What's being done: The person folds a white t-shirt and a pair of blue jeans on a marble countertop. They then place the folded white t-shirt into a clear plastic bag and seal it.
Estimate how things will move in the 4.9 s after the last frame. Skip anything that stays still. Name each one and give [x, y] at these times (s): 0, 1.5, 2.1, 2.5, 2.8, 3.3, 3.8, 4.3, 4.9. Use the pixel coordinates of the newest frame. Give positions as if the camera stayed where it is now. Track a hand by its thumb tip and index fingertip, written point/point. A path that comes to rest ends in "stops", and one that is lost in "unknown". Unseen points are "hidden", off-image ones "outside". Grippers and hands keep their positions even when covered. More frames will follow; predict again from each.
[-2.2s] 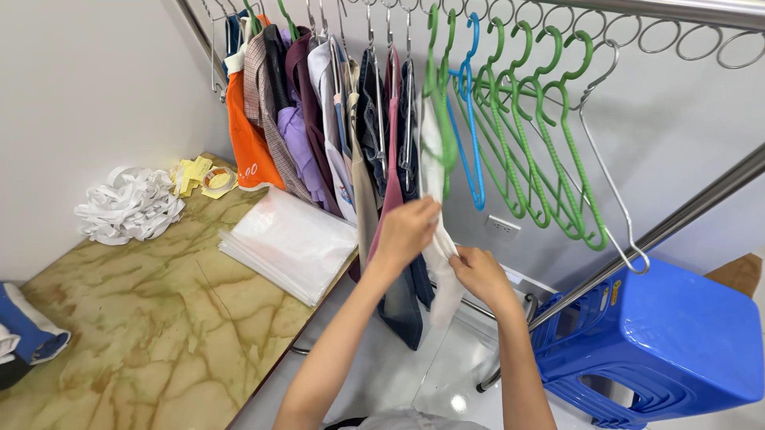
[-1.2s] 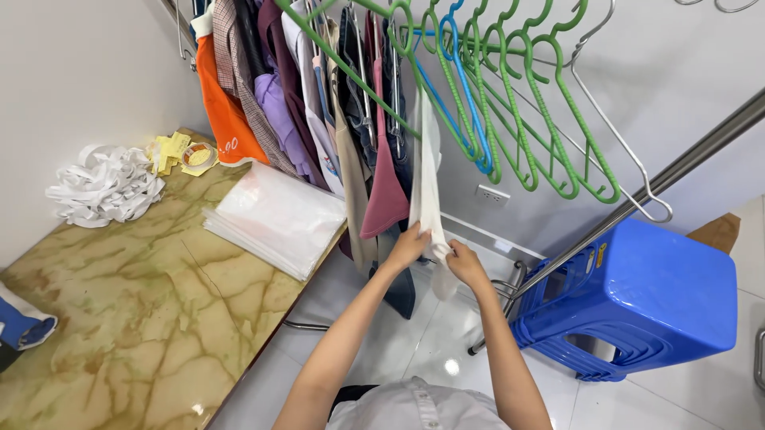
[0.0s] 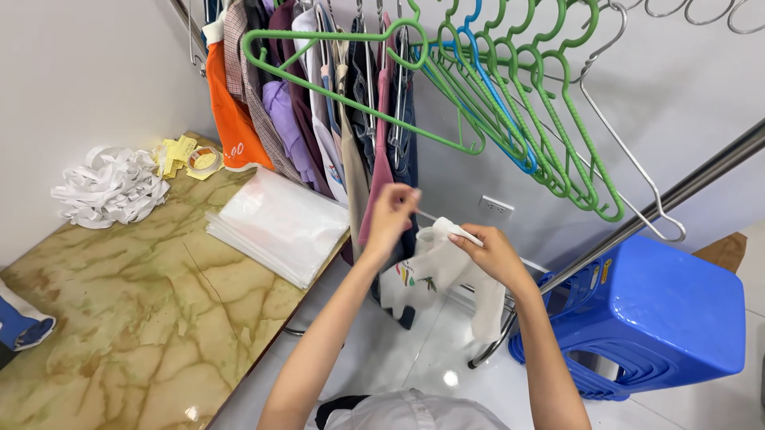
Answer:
white printed t-shirt: [445, 263] [454, 256] [420, 266] [363, 292] [323, 298] [310, 294] [321, 271] [363, 282] [348, 267]
left hand: [418, 193]/[413, 193] [418, 235]/[413, 229] [343, 231]/[329, 237] [281, 308]/[272, 289] [233, 287]/[230, 282] [196, 317]/[194, 324] [291, 228]/[299, 227] [324, 237]/[336, 237] [324, 234]/[339, 240]
right hand: [451, 239]/[452, 246] [515, 190]/[510, 191] [517, 198]/[516, 207] [432, 222]/[431, 222] [396, 203]/[393, 207] [381, 227]/[378, 240] [308, 225]/[306, 224] [368, 229]/[364, 231] [331, 280]/[330, 236]

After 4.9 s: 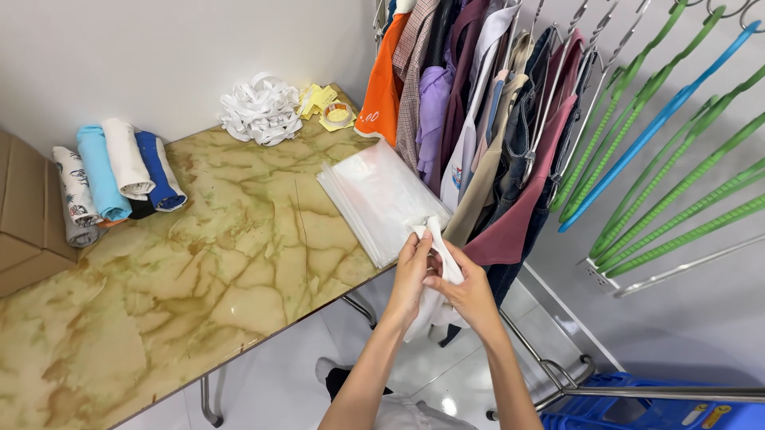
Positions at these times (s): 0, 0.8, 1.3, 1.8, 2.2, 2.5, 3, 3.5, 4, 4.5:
white printed t-shirt: [438, 275] [418, 297] [423, 267] [403, 290] [402, 293] [402, 274] [362, 279] [272, 291] [257, 260] [266, 259]
left hand: [428, 233]/[439, 244] [429, 247]/[421, 241] [410, 231]/[401, 225] [424, 245]/[420, 235] [422, 247]/[421, 238] [393, 235]/[393, 224] [325, 253]/[321, 246] [219, 250]/[215, 250] [201, 211]/[198, 210] [234, 225]/[223, 212]
right hand: [418, 280]/[433, 238] [454, 258]/[451, 242] [474, 246]/[466, 242] [440, 274]/[445, 249] [427, 299]/[431, 280] [459, 277]/[460, 279] [426, 261]/[427, 266] [330, 251]/[336, 256] [289, 208]/[294, 207] [285, 205]/[323, 195]

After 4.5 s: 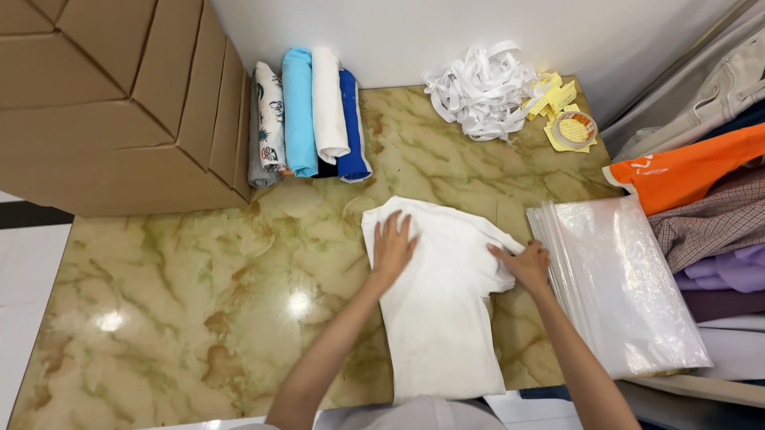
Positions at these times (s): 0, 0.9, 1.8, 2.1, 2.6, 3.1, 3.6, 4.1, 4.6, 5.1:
white printed t-shirt: [440, 296] [431, 296] [434, 322] [430, 322] [430, 325] [433, 321] [427, 319] [420, 309] stops
left hand: [416, 238]/[409, 216] [375, 229]/[358, 225] [388, 275]/[381, 258] [390, 269]/[393, 244] [397, 291]/[395, 280] [395, 278]/[392, 260] [386, 258]/[384, 251] [378, 244]/[381, 234] [404, 260]/[402, 241] [401, 264]/[402, 261]
right hand: [488, 245]/[529, 244] [457, 229]/[474, 207] [459, 264]/[465, 244] [455, 266]/[450, 250] [447, 280]/[448, 266] [446, 272]/[442, 249] [453, 257]/[450, 242] [445, 259]/[442, 250] [438, 261]/[433, 238] [436, 266]/[438, 245]

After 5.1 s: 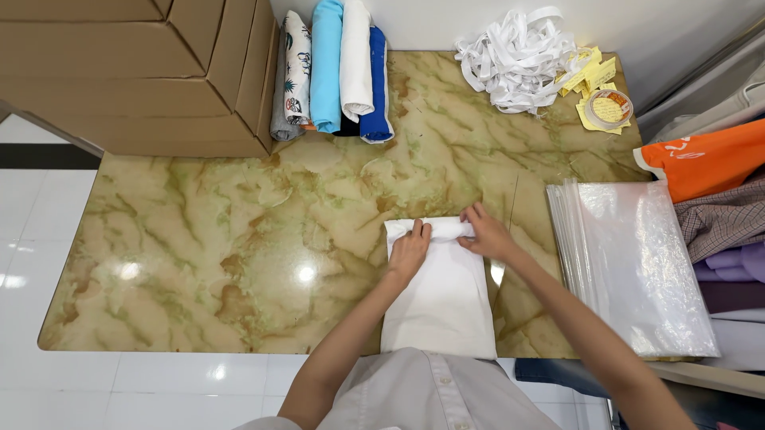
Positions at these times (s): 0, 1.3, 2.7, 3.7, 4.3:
left hand: [422, 236]/[423, 233] [415, 239]/[413, 241] [399, 236]/[401, 221] [420, 255]/[419, 227] [421, 240]/[422, 216]
right hand: [458, 242]/[462, 221] [452, 247]/[447, 225] [429, 246]/[431, 219] [440, 247]/[432, 230] [451, 244]/[439, 218]

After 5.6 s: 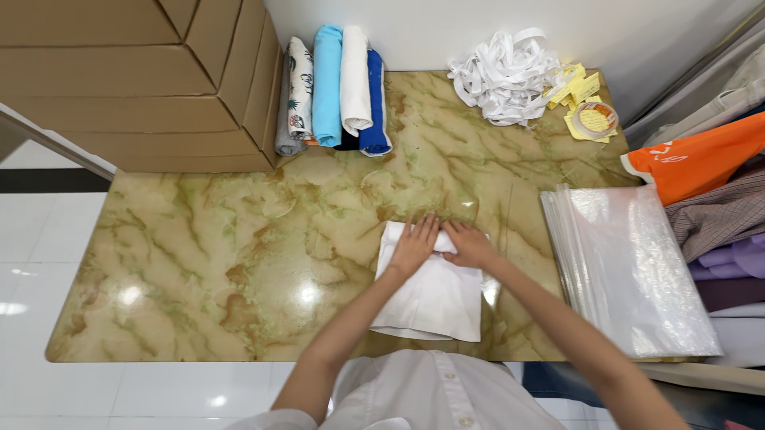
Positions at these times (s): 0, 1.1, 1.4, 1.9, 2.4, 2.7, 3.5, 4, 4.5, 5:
white printed t-shirt: [430, 277] [434, 271] [434, 274] [439, 271] [442, 262] [441, 262] [442, 253] [437, 251] [431, 248] [427, 245]
left hand: [435, 238]/[439, 219] [428, 253]/[435, 228] [427, 256]/[437, 231] [437, 259]/[436, 230] [424, 241]/[433, 225] [427, 261]/[428, 233] [423, 257]/[429, 232] [439, 268]/[437, 255] [436, 257]/[432, 257] [418, 269]/[414, 245]
right hand: [443, 256]/[443, 228] [452, 260]/[442, 228] [450, 266]/[439, 232] [450, 256]/[443, 231] [456, 260]/[447, 227] [455, 259]/[449, 231] [451, 267]/[443, 238] [455, 253]/[443, 235] [457, 254]/[439, 231] [457, 268]/[453, 238]

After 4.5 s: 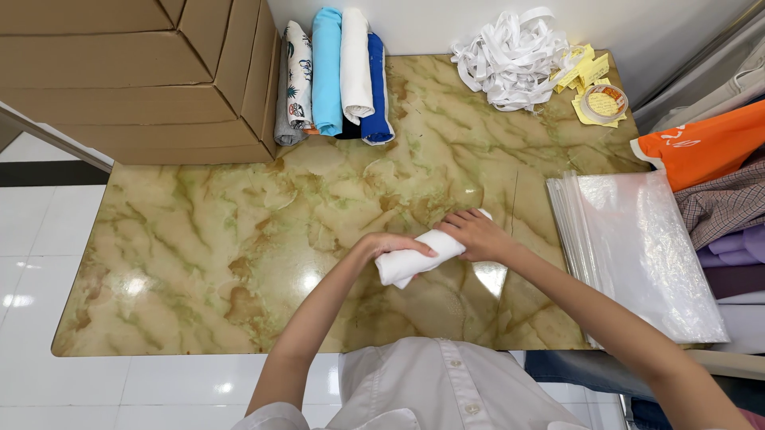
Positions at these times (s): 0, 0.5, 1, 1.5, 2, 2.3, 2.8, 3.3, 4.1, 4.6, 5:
white printed t-shirt: [433, 248] [428, 246] [435, 241] [428, 239] [431, 231] [429, 237] [436, 204] [419, 216] [424, 216] [426, 232] [414, 220]
left hand: [437, 259]/[434, 257] [419, 273]/[415, 246] [411, 260]/[414, 229] [403, 254]/[405, 223] [400, 239]/[402, 212] [394, 232]/[398, 212] [393, 195]/[363, 200] [425, 183]/[412, 199] [426, 172]/[416, 180] [414, 169]/[407, 174] [380, 156]/[388, 169]
right hand: [459, 254]/[440, 231] [459, 269]/[455, 238] [455, 263]/[456, 252] [452, 264]/[448, 227] [448, 258]/[448, 232] [437, 264]/[440, 250] [439, 242]/[454, 221] [416, 257]/[433, 235] [407, 240]/[430, 198] [413, 253]/[427, 221] [413, 251]/[419, 226]

